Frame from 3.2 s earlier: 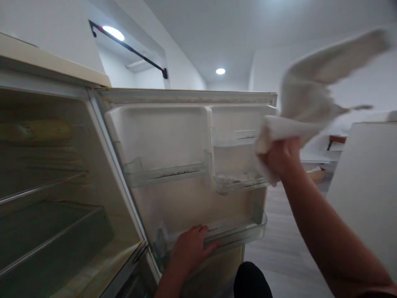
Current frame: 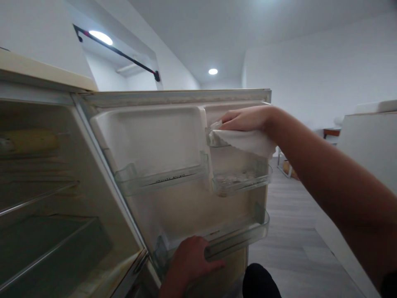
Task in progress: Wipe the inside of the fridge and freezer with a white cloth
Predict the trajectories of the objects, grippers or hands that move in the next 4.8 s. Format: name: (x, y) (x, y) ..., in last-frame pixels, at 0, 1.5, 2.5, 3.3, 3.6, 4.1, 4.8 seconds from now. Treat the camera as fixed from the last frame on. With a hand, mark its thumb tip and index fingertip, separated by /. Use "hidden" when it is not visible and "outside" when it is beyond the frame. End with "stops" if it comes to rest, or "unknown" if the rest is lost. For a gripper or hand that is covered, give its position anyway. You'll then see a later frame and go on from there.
white cloth: (245, 140) (243, 123) (258, 119) (217, 134) (213, 134) (242, 136) (225, 174)
left hand: (223, 264)/(209, 250) (223, 264)/(210, 247) (224, 255)/(211, 241) (222, 263)/(210, 246) stops
right hand: (215, 132)/(215, 138) (229, 127)/(233, 135) (243, 144)/(240, 120) (221, 140)/(222, 130) (221, 138)/(220, 133) (259, 139)/(255, 120) (234, 173)/(234, 166)

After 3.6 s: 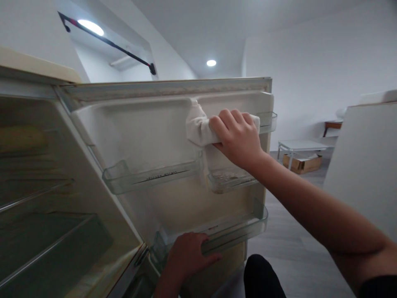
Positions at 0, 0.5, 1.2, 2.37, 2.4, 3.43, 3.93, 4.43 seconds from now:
white cloth: (208, 129) (239, 130) (223, 170) hidden hidden (219, 173) (228, 177) (229, 176)
right hand: (216, 133)/(215, 127) (256, 133)/(253, 113) (232, 169)/(231, 162) unknown

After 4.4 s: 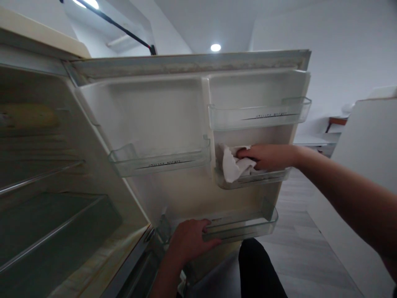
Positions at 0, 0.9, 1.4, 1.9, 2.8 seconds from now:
white cloth: (236, 165) (233, 157) (214, 172) (257, 158) (221, 162)
fridge door with clear shelves: (197, 156) (192, 152) (190, 152) (191, 149) (188, 149)
left hand: (219, 243)/(211, 225) (222, 230)/(211, 219) (222, 229)/(213, 223) stops
right hand: (255, 165)/(241, 167) (243, 161)/(245, 168) (227, 182)/(220, 176) (265, 159)/(257, 147) (225, 171)/(216, 162)

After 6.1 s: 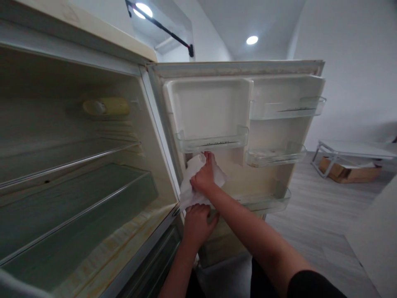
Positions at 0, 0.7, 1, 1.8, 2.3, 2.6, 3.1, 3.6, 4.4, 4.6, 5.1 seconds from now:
white cloth: hidden (213, 176) (205, 182) (265, 180) (245, 182) (208, 186) (243, 189) (258, 188) (235, 196) (266, 192) (227, 193)

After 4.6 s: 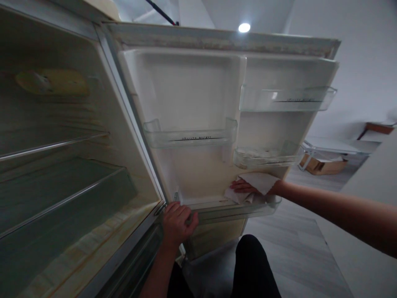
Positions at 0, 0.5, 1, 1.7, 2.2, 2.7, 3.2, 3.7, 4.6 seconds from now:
white cloth: (253, 188) (214, 190) (201, 171) (205, 198) (210, 212) (205, 207) (261, 209) (213, 213) (256, 212)
left hand: (195, 211)/(190, 221) (195, 211)/(190, 221) (194, 212)/(190, 222) (194, 212)/(189, 222) (192, 213)/(189, 222) (192, 213)/(187, 224) (192, 213)/(186, 225) (193, 217)/(186, 225) (201, 222)/(184, 225)
right hand: (245, 194)/(233, 196) (208, 185)/(195, 184) (194, 166)/(185, 152) (192, 215)/(185, 215) (193, 216)/(193, 215) (200, 214)/(210, 218) (266, 211)/(265, 216) (215, 216)/(212, 215) (256, 216)/(250, 214)

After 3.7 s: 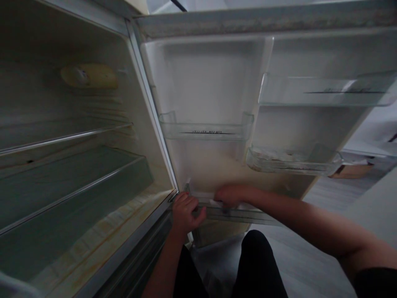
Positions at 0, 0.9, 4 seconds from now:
white cloth: (222, 204) (266, 207) (238, 209)
left hand: (204, 206)/(197, 212) (211, 211)/(195, 212) (227, 289)/(224, 229)
right hand: (224, 208)/(221, 206) (266, 211)/(259, 209) unknown

